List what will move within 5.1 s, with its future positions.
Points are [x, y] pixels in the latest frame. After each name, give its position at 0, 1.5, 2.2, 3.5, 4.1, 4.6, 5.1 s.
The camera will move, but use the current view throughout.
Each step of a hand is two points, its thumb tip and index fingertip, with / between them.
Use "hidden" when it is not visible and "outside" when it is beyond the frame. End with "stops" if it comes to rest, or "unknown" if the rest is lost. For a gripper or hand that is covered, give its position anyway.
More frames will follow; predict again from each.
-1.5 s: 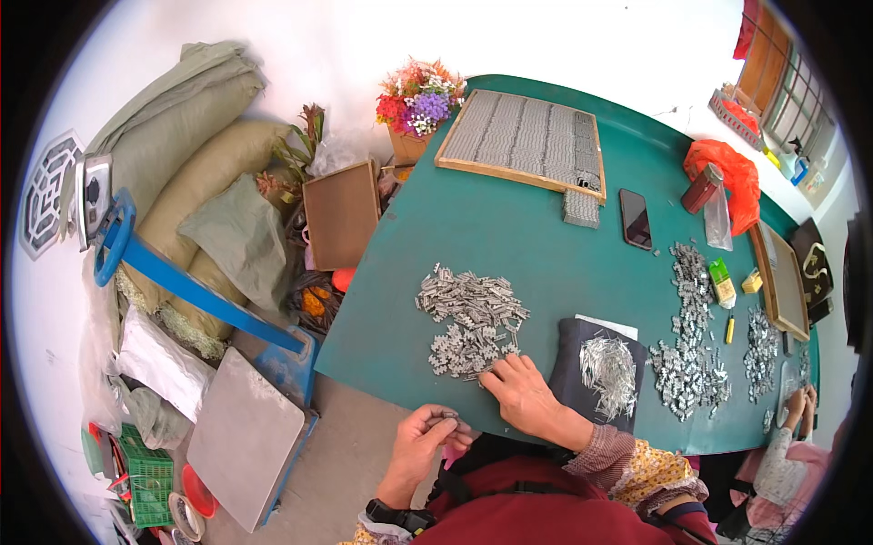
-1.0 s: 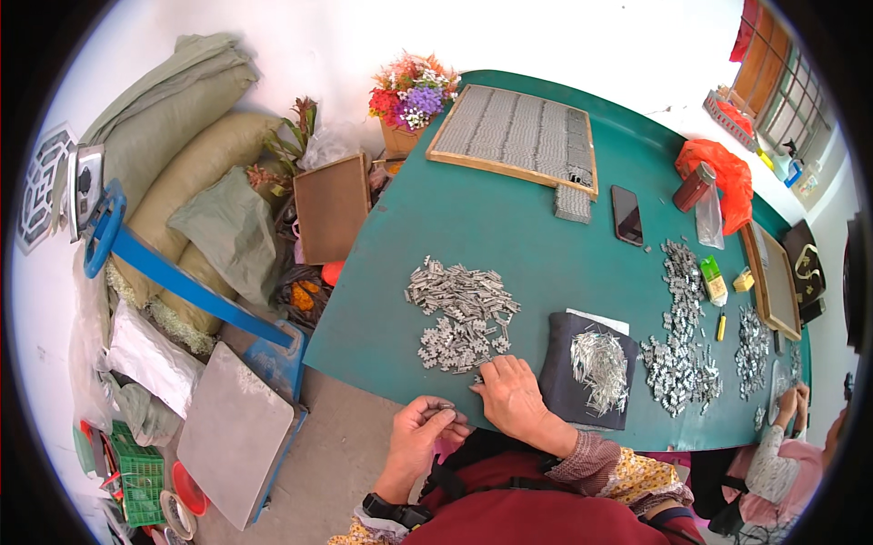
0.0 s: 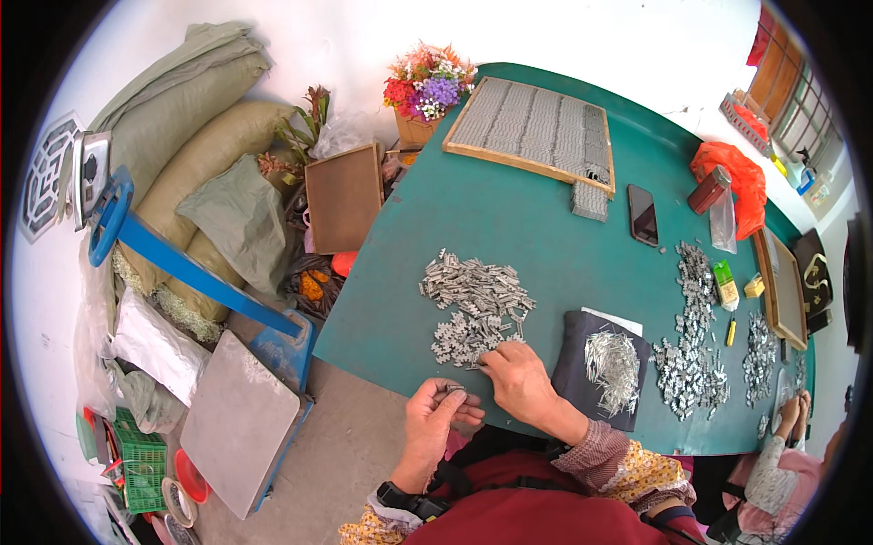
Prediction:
metal watch band section: [452, 390] [449, 392] [447, 394] [368, 463] [406, 433] [485, 399] [494, 400]
small metal band link: hidden hidden hidden hidden [505, 379] [509, 395] [513, 399]
left hand: [460, 392]/[463, 387] [457, 395]/[461, 390] [458, 397]/[461, 392] [374, 464]/[373, 461] [413, 433]/[414, 427] [494, 404]/[497, 399] [497, 403]/[502, 399]
right hand: [489, 372]/[489, 364] [494, 365]/[489, 358] [512, 369]/[511, 364] [513, 356]/[512, 348] [504, 393]/[503, 380] [511, 403]/[510, 388] [515, 404]/[513, 393]

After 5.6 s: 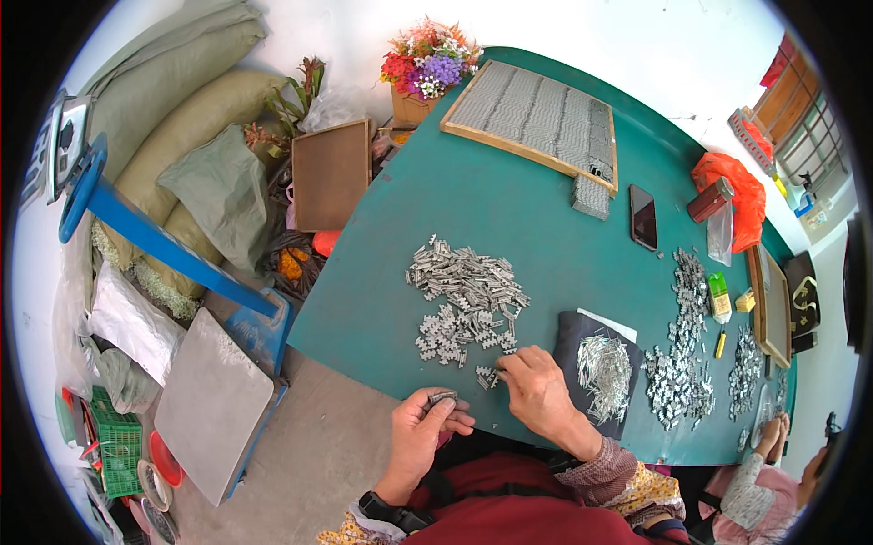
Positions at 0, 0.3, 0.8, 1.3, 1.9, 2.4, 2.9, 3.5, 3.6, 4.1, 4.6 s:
metal watch band section: [441, 396] [442, 397] [442, 399] [442, 397] [442, 397] [447, 389] [497, 384] [528, 382] [528, 385] [541, 399] [552, 408]
small metal band link: hidden hidden hidden hidden [470, 370] [475, 380] [515, 384] hidden hidden hidden hidden
left hand: [449, 400]/[455, 396] [449, 402]/[456, 398] [451, 402]/[457, 397] [451, 402]/[457, 397] [451, 401]/[456, 396] [458, 390]/[462, 388] [503, 389]/[507, 385] [538, 387]/[538, 389] [536, 388]/[536, 390] [547, 403]/[548, 403] [556, 413]/[559, 413]
right hand: [508, 375]/[503, 367] [495, 375]/[491, 365] [495, 364]/[489, 357] [489, 375]/[489, 367] [481, 376]/[488, 368] [482, 381]/[490, 373] [522, 391]/[525, 381] [605, 388]/[608, 379] [595, 396]/[599, 390] [582, 397]/[588, 395] [578, 407]/[584, 403]

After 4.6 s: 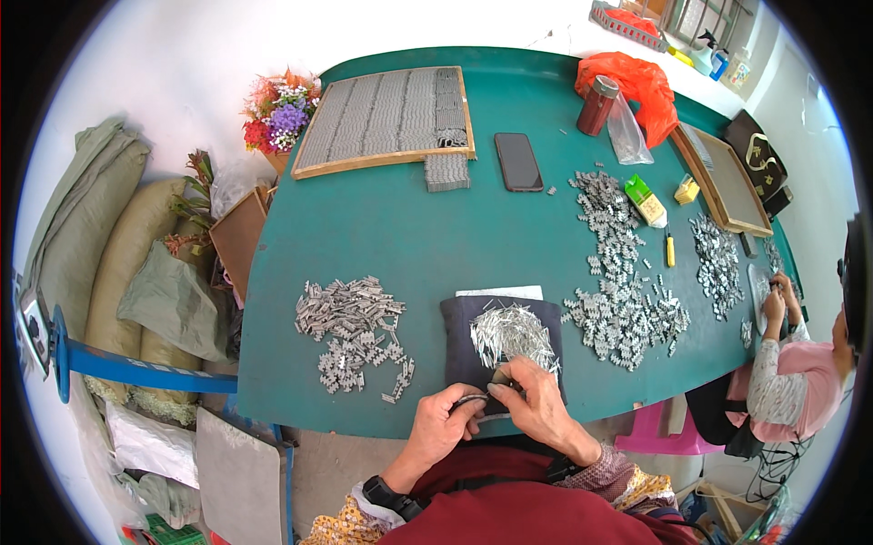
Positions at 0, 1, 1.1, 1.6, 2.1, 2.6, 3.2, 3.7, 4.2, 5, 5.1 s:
metal watch band section: [471, 398] [473, 401] [473, 400] [473, 407] [459, 411] [456, 407] [462, 405] stops
right hand: [496, 389]/[501, 384] [495, 393]/[500, 388] [495, 395]/[499, 389] [513, 398]/[500, 382] [507, 393]/[496, 382] [499, 361]/[492, 354] [502, 383]/[484, 375] [494, 402]/[481, 392] [488, 425]/[470, 406] [494, 363]/[488, 355] [492, 366]/[491, 358]

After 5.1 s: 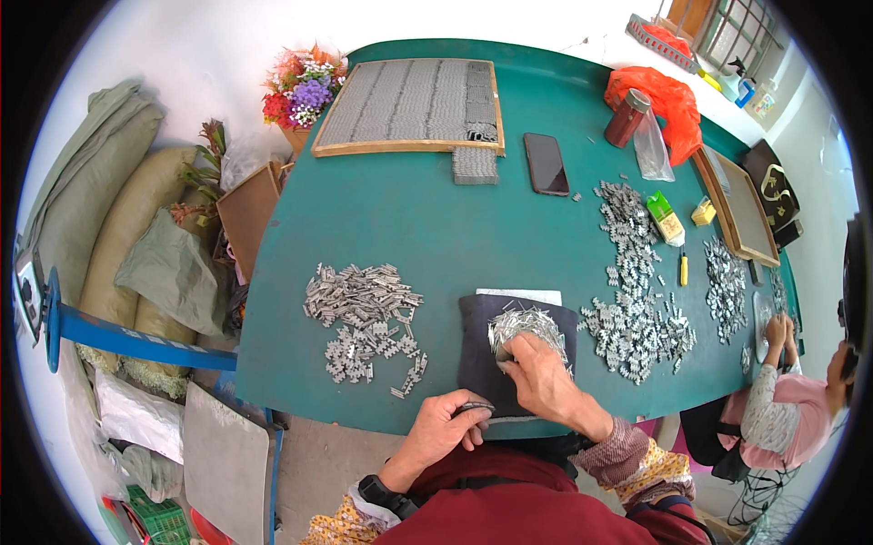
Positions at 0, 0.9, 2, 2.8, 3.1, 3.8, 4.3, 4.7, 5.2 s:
metal watch band section: [475, 406] [481, 406] [485, 411] [492, 406] [491, 408] [513, 402] [527, 392] [543, 378] [537, 377]
small metal band link: hidden hidden hidden hidden hidden [603, 391] [587, 389] [563, 383] hidden
left hand: [486, 410]/[490, 413] [492, 410]/[495, 414] [495, 413]/[501, 418] [500, 417]/[506, 407] [500, 413]/[504, 412] [521, 410]/[527, 406] [540, 400]/[543, 398] [552, 386]/[557, 381] [543, 380]/[546, 379]
right hand: [505, 368]/[505, 360] [493, 396]/[488, 392] [518, 429]/[495, 401] [522, 418]/[515, 396] [589, 384]/[592, 373] [599, 399]/[602, 391] [583, 393]/[590, 387] [561, 389]/[568, 386] [587, 378]/[591, 370]

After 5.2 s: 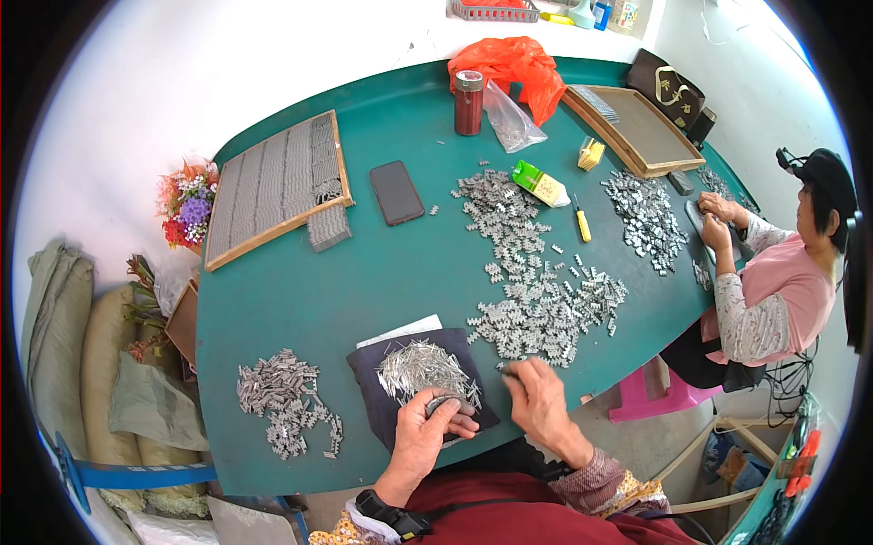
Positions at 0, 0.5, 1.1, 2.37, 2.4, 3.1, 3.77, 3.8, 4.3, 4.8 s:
metal watch band section: [449, 402] [450, 405] [457, 408] [459, 410] [459, 410] [458, 410] [455, 415] [451, 414] [380, 429] [395, 433]
small metal band link: hidden hidden hidden [521, 370] [519, 376] [507, 391] [479, 411] [475, 411] hidden hidden
left hand: [455, 402]/[460, 400] [455, 404]/[462, 400] [467, 409]/[469, 407] [473, 412]/[476, 411] [472, 412]/[476, 411] [475, 413]/[475, 410] [468, 419]/[473, 415] [462, 418]/[467, 414] [392, 427]/[396, 424] [409, 433]/[413, 429]
right hand: [507, 383]/[507, 374] [526, 385]/[523, 382] [501, 392]/[508, 384] [525, 375]/[531, 370] [526, 378]/[530, 374] [508, 397]/[515, 387] [486, 419]/[483, 410] [483, 418]/[479, 409] [465, 427]/[459, 422] [461, 430]/[457, 425]

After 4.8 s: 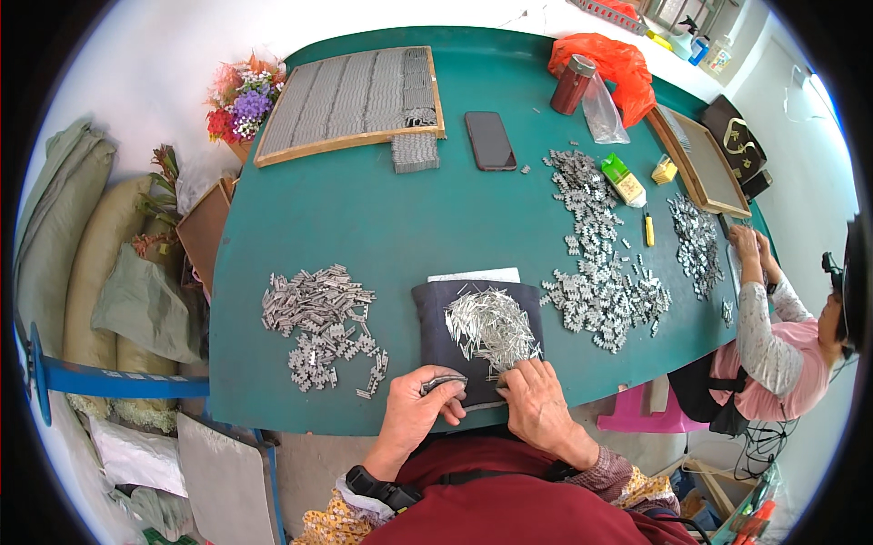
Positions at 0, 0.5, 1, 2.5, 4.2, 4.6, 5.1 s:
metal watch band section: [442, 381] [462, 383] [473, 389] [438, 390] [460, 391] [460, 390] [446, 395]
left hand: [458, 384]/[461, 381] [475, 388]/[479, 386] [486, 392]/[490, 391] [453, 393]/[458, 392] [473, 395]/[476, 392] [472, 394]/[476, 395] [465, 400]/[467, 399]
right hand: [507, 391]/[507, 385] [504, 379]/[502, 368] [495, 381]/[495, 377] [478, 356]/[473, 348] unknown

